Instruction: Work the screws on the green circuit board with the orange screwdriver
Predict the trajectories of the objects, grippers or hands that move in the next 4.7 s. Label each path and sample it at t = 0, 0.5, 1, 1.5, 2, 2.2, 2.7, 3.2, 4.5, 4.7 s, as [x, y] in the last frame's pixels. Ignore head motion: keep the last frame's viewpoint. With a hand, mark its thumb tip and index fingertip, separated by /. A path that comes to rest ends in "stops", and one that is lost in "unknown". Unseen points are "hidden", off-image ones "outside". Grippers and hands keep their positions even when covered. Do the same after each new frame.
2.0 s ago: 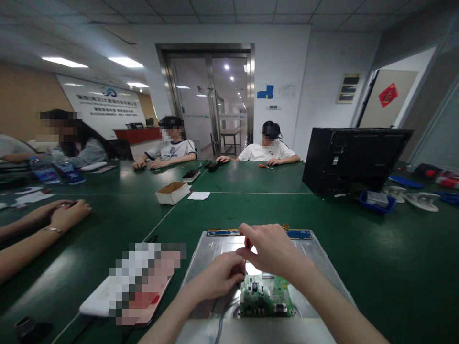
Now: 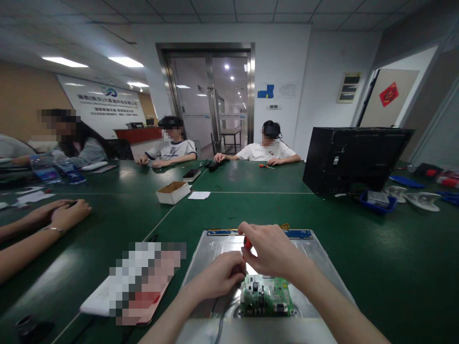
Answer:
orange and black screwdriver: [247, 248] [248, 248] [247, 248] [248, 248] [250, 246] [253, 240] [258, 234] [261, 234] [271, 252] [271, 254]
left hand: [239, 277]/[244, 278] [239, 277]/[244, 278] [238, 279]/[244, 279] [238, 279]/[243, 281] [239, 279]/[243, 278] [238, 266]/[240, 266] [237, 260]/[243, 257] [233, 252]/[236, 256] [235, 308]/[246, 310] [237, 306]/[246, 312]
right hand: [248, 249]/[241, 239] [248, 250]/[241, 240] [245, 248]/[241, 239] [241, 247]/[242, 238] [244, 245]/[245, 235] [247, 239]/[249, 231] [252, 233]/[254, 223] [254, 233]/[257, 224] [273, 241]/[277, 242] [271, 243]/[276, 245]

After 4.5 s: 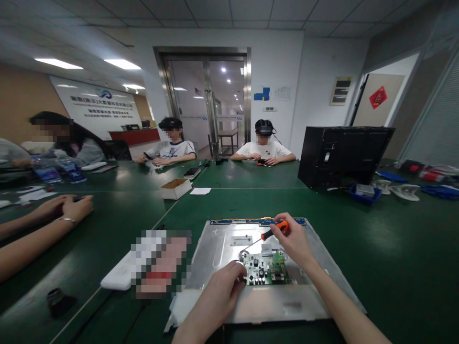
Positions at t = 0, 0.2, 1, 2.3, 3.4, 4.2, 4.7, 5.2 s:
orange and black screwdriver: [269, 233] [268, 234] [282, 236] [275, 241] [273, 239] [268, 236] [267, 232] [261, 241]
right hand: [270, 224]/[273, 225] [268, 225]/[273, 228] [279, 217]/[280, 226] [275, 217]/[273, 231] [273, 217]/[270, 233] [273, 215]/[270, 224] [263, 225]/[273, 214] [255, 243]/[261, 221]

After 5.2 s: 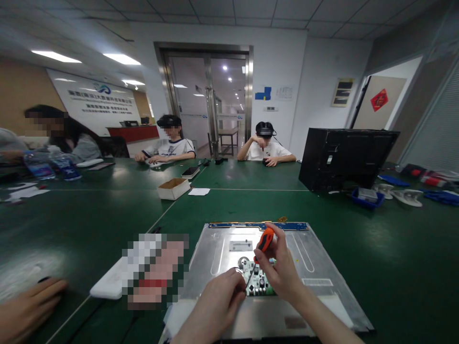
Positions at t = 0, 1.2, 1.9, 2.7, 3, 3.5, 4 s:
orange and black screwdriver: [262, 248] [251, 262] stops
right hand: [256, 251]/[262, 227] [252, 271]/[249, 239] stops

